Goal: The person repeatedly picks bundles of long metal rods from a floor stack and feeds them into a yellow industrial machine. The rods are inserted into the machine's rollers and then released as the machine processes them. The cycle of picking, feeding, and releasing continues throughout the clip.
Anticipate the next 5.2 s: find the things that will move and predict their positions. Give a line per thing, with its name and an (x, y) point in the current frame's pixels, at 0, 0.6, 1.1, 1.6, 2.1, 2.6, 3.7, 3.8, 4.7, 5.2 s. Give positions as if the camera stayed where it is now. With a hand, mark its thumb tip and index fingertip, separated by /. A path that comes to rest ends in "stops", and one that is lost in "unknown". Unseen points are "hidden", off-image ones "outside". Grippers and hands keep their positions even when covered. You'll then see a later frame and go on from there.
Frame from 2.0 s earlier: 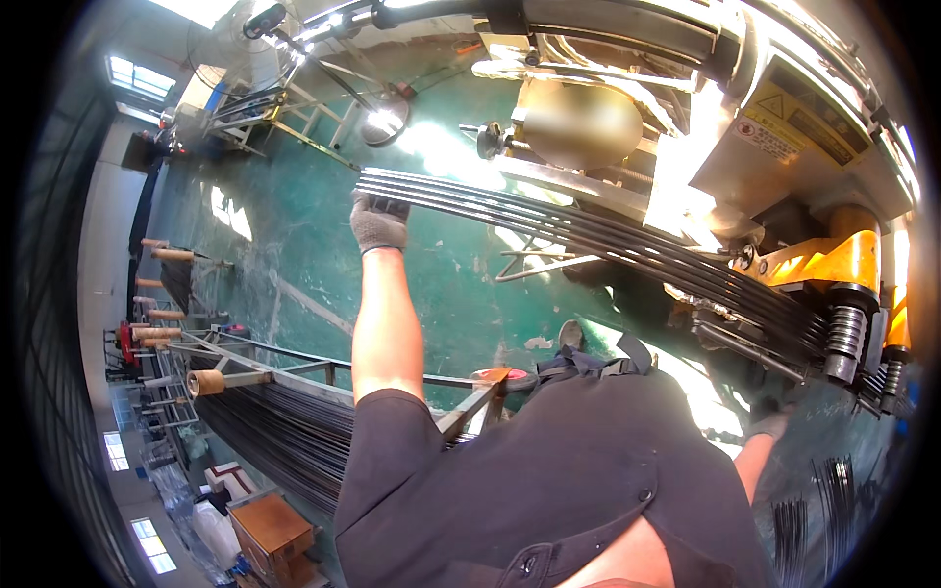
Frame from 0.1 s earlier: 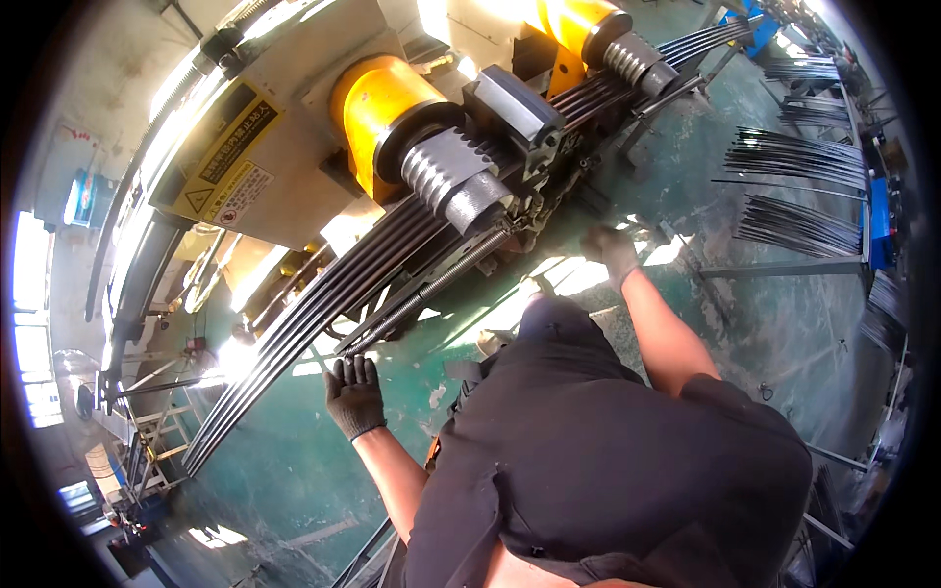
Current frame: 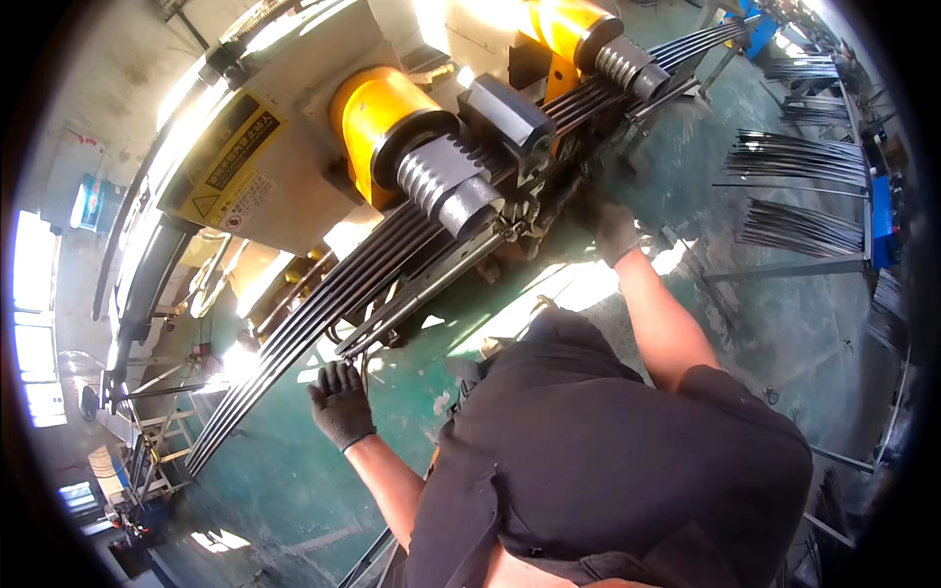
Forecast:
bundle of long black metal rods: (497, 156) (527, 123) (534, 124) (536, 122) (531, 123) (529, 120) (528, 141) (521, 153) (532, 146) (559, 154)
left hand: (306, 386)/(323, 367) (226, 402)/(236, 372) (89, 338)/(100, 307) outside outside outside outside outside (133, 58)/(140, 50) (67, 124)/(80, 102)
right hand: (584, 200)/(580, 191) (553, 85)/(546, 89) (552, 86)/(542, 87) (553, 87)/(544, 90) (551, 89)/(537, 89) (548, 90)/(536, 91) (534, 113)/(527, 116) (539, 115)/(529, 118) (540, 114)/(530, 118) (570, 115)/(559, 124)

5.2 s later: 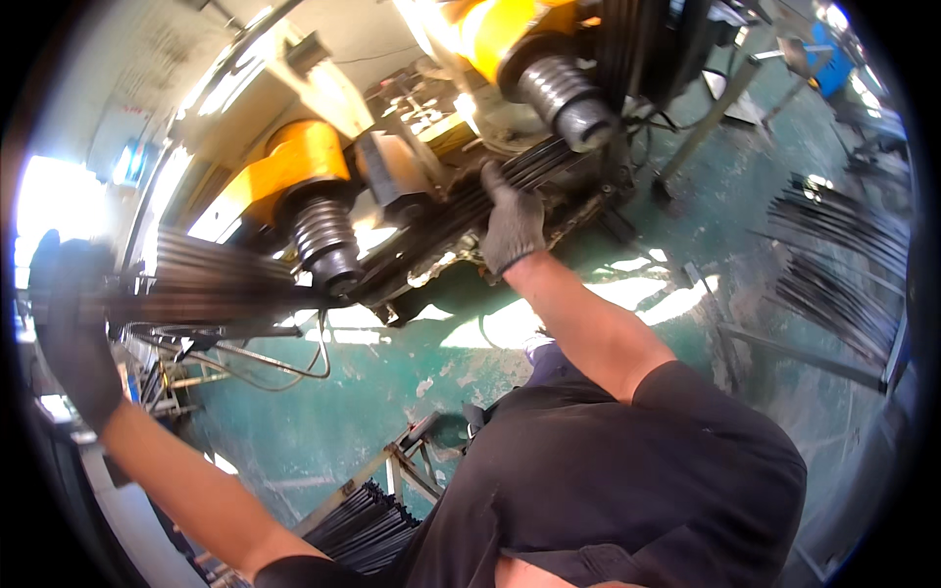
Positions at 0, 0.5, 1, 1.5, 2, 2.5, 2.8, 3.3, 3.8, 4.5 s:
bundle of long black metal rods: (463, 209) (764, 368) (879, 404) (904, 325) hidden hidden hidden hidden hidden hidden
left hand: (73, 274)/(76, 237) (384, 407)/(394, 391) (682, 391)/(678, 376) (746, 395)/(736, 385) (607, 498)/(600, 485) (486, 581)/(481, 575) (478, 587)/(473, 580) outside/(455, 584) outside/(455, 585) (427, 578)/(429, 568)
right hand: (499, 158)/(487, 167) (765, 331)/(752, 335) (897, 376)/(894, 379) (900, 322)/(906, 319) (704, 386)/(704, 372) (451, 548)/(426, 531) (437, 568)/(401, 551) (421, 553)/(417, 545) (409, 569)/(414, 563) (469, 550)/(480, 533)

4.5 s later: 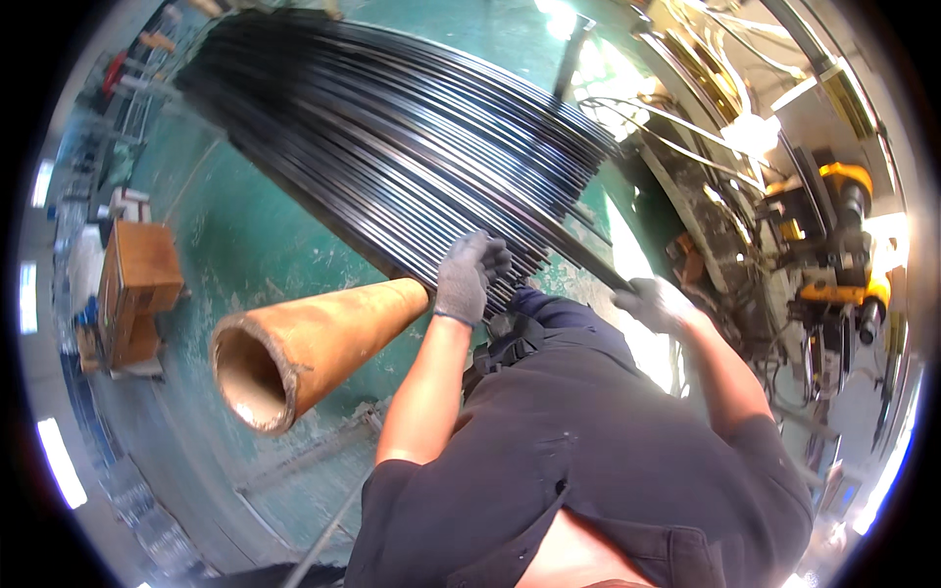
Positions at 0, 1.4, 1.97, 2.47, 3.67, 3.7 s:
bundle of long black metal rods: (448, 165) (804, 263) (823, 229) (834, 245) (819, 239) (820, 239)
left hand: (478, 235)/(488, 235) (791, 102)/(788, 98) (740, 65)/(745, 71) (728, 46)/(731, 51) stops
right hand: (616, 296)/(630, 303) (802, 350)/(801, 342) (842, 287)/(840, 285) (847, 292)/(843, 284) (844, 275)/(840, 271) (844, 277)/(840, 271)

